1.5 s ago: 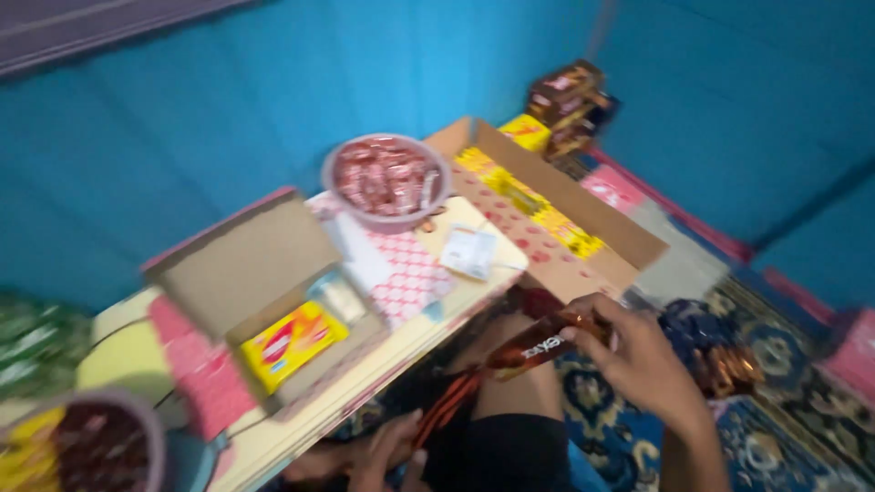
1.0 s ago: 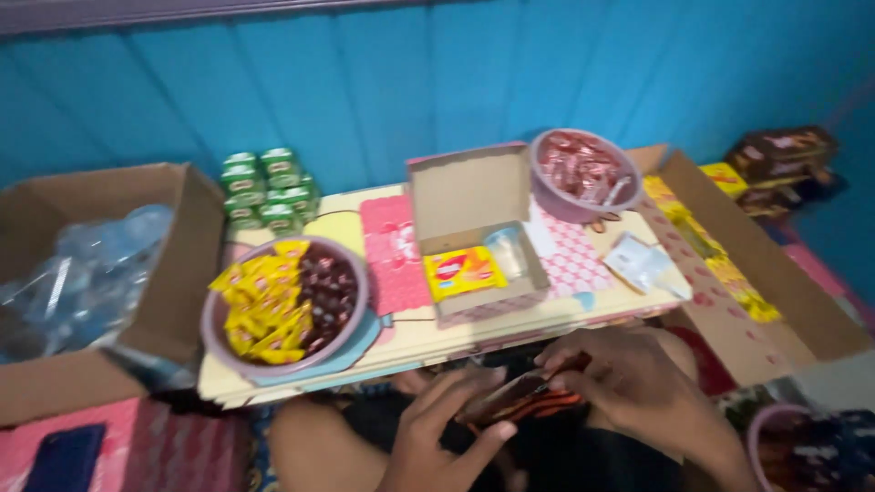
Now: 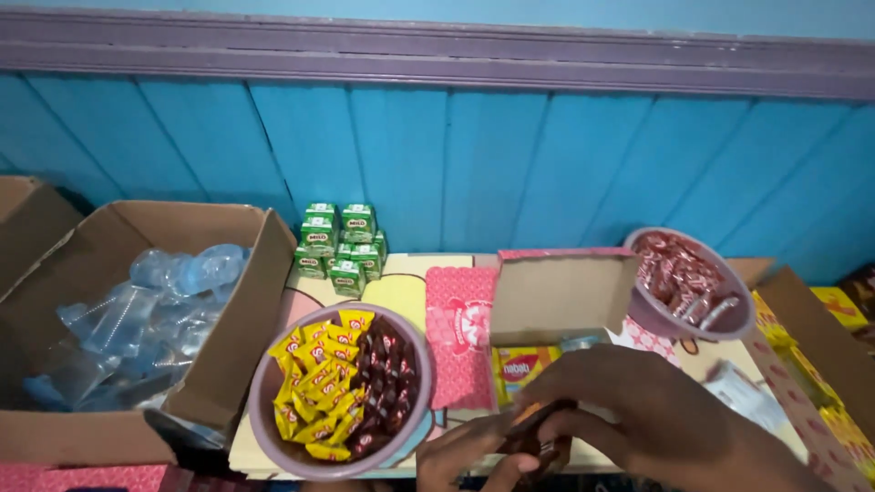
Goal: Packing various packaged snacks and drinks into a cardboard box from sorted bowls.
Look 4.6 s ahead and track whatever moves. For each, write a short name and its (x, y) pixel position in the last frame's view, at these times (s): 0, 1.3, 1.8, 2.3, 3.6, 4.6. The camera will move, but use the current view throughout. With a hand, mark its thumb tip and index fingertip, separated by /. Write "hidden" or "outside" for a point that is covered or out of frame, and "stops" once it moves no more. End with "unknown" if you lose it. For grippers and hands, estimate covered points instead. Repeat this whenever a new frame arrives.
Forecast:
brown Nextar brownie packet: (536, 429) (487, 387) (486, 392) (454, 394) (437, 391) (416, 393)
left hand: (536, 464)/(527, 420) (444, 412)/(445, 394) (437, 420)/(444, 411) (460, 426)/(460, 413) (460, 433)/(418, 383) (431, 424)/(392, 385)
right hand: (561, 430)/(532, 402) (484, 359)/(464, 349) (482, 361)/(461, 356) (471, 361)/(454, 340) (500, 358)/(483, 362) (506, 379)/(492, 358)

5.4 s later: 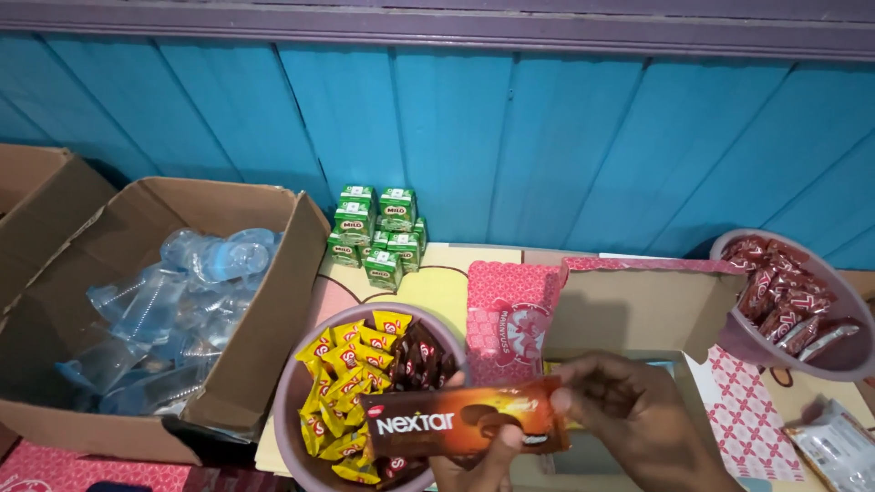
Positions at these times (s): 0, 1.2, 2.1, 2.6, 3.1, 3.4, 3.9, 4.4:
brown Nextar brownie packet: (465, 421) (521, 443) (516, 432) (505, 408) (476, 374) (478, 377) (473, 379) (445, 385)
left hand: (513, 438)/(466, 378) (529, 440)/(522, 389) (538, 472)/(500, 393) (524, 453)/(474, 384) (361, 461)/(383, 432) (365, 448)/(377, 452) (355, 451)/(386, 440) (337, 424)/(362, 428)
right hand: (564, 407)/(557, 386) (558, 392)/(558, 394) (592, 367)/(536, 346) (537, 396)/(522, 358) (563, 339)/(538, 309) (573, 322)/(541, 303) (571, 321)/(542, 328) (554, 361)/(534, 343)

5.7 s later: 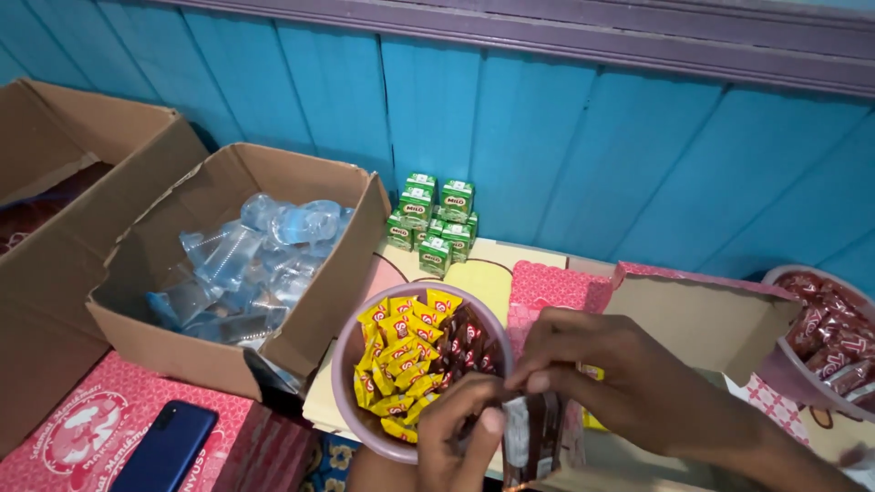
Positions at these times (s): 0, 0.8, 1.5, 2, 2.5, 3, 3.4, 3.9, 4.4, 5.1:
brown Nextar brownie packet: (533, 435) (533, 413) (505, 407) (518, 420) (518, 429) (501, 428) (467, 402) (474, 402) (471, 396) (432, 389)
left hand: (501, 418)/(512, 409) (491, 422)/(492, 389) (473, 437)/(482, 404) (473, 420)/(485, 391) (486, 419)/(480, 378) (512, 424)/(493, 380) (469, 394)/(440, 357) (471, 394)/(445, 354) (486, 406)/(447, 353) (498, 424)/(452, 374)
right hand: (533, 383)/(517, 389) (523, 426)/(528, 412) (500, 433)/(494, 401) (508, 388)/(502, 385) (508, 386)/(504, 384) (506, 381)/(490, 360) (502, 420)/(498, 408) (520, 401)/(505, 397) (520, 399)/(504, 395) (519, 401)/(500, 380)

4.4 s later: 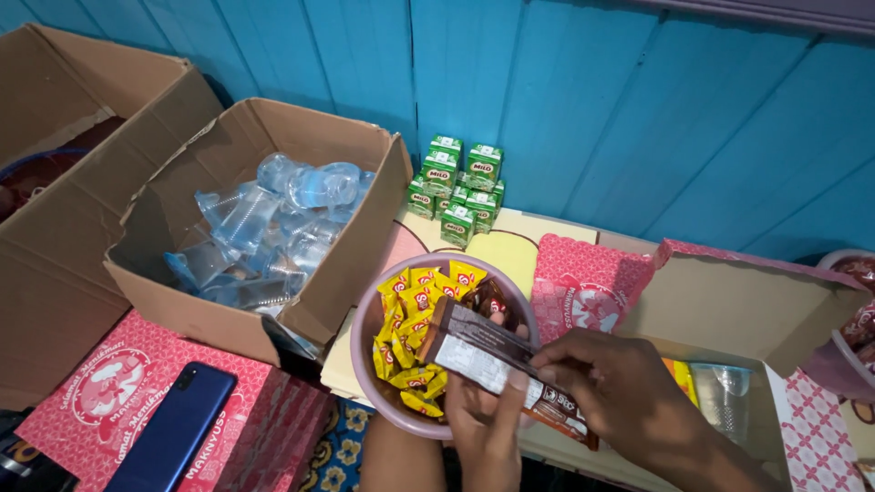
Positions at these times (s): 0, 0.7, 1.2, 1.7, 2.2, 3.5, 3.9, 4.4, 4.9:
brown Nextar brownie packet: (506, 372) (464, 362) (442, 367) (434, 366) (431, 372) (430, 373) (444, 369) (450, 366) (440, 378)
left hand: (523, 383)/(481, 326) (532, 402)/(485, 347) (510, 401)/(420, 329) (501, 404)/(412, 331) (504, 400)/(410, 333) (511, 396)/(418, 336) (529, 407)/(429, 334) (530, 411)/(443, 327) (509, 403)/(427, 334)
right hand: (559, 378)/(541, 373) (560, 382)/(541, 358) (549, 410)/(545, 392) (540, 417)/(544, 389) (555, 408)/(550, 386) (540, 407)/(536, 382) (549, 389)/(542, 373) (569, 383)/(555, 376) (554, 398)/(550, 341)

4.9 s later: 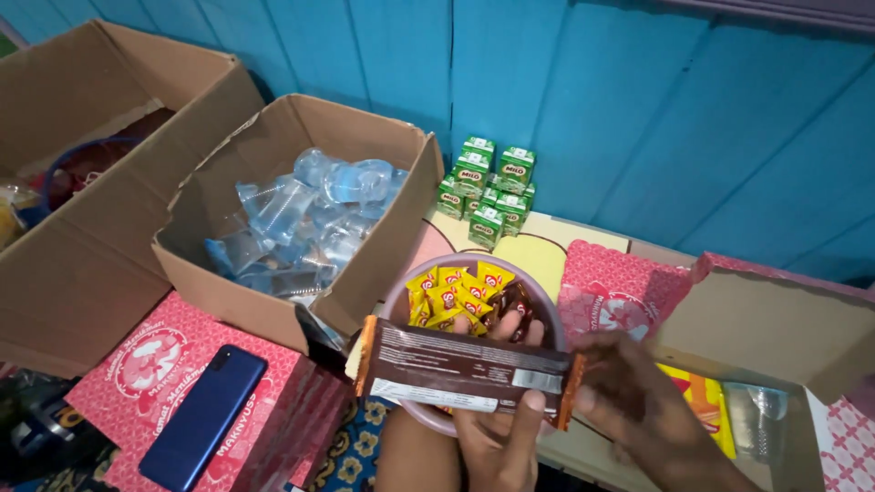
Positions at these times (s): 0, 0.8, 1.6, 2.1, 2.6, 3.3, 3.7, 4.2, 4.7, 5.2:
brown Nextar brownie packet: (468, 373) (565, 332) (549, 357) (644, 394) (518, 352) (516, 372) (516, 377) (519, 378) (591, 386) (732, 401)
left hand: (540, 402)/(460, 328) (599, 428)/(563, 357) (513, 399)/(507, 367) (588, 449)/(597, 421) (551, 398)/(510, 341) (567, 421)/(513, 360) (567, 425)/(513, 363) (568, 424)/(516, 368) (483, 366)/(466, 311) (638, 400)/(643, 362)
right hand: (582, 403)/(580, 346) (585, 414)/(603, 372) (664, 368)/(668, 317) (660, 343)/(636, 305) (625, 349)/(602, 331) (597, 367)/(579, 360) (602, 361)/(580, 362) (603, 364)/(584, 369) (675, 377)/(651, 366) (816, 399)/(788, 371)

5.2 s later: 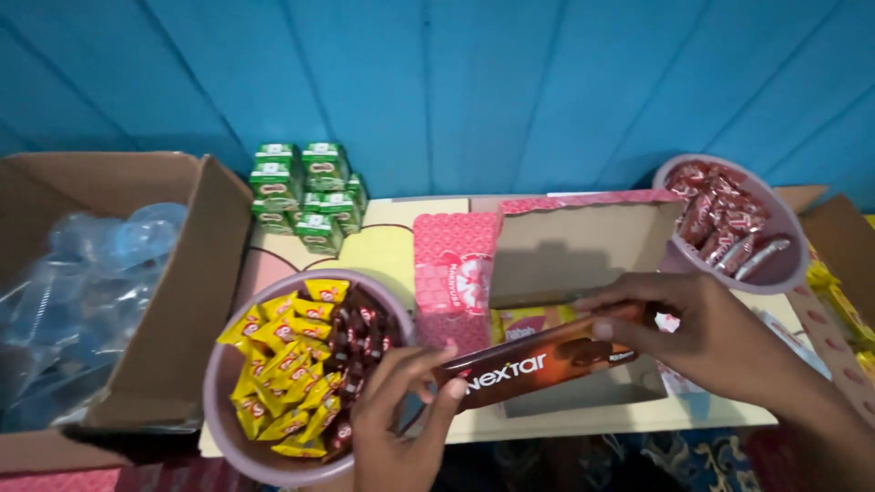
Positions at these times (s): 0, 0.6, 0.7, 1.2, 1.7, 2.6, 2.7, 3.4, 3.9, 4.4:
brown Nextar brownie packet: (540, 359) (592, 366) (591, 367) (577, 374) (576, 383) (567, 394) stops
left hand: (460, 393)/(454, 354) (538, 364)/(539, 350) (539, 365)/(540, 351) (527, 371)/(527, 365) (526, 382)/(528, 376) (515, 393)/(516, 392) (516, 392)/(515, 393) (519, 395)/(520, 388) (518, 390)/(519, 382) (496, 381)/(483, 342)
right hand: (603, 330)/(583, 309) (648, 360)/(644, 346) (644, 362)/(644, 350) (630, 369)/(627, 364) (632, 371)/(623, 366) (620, 382)/(615, 378) stops

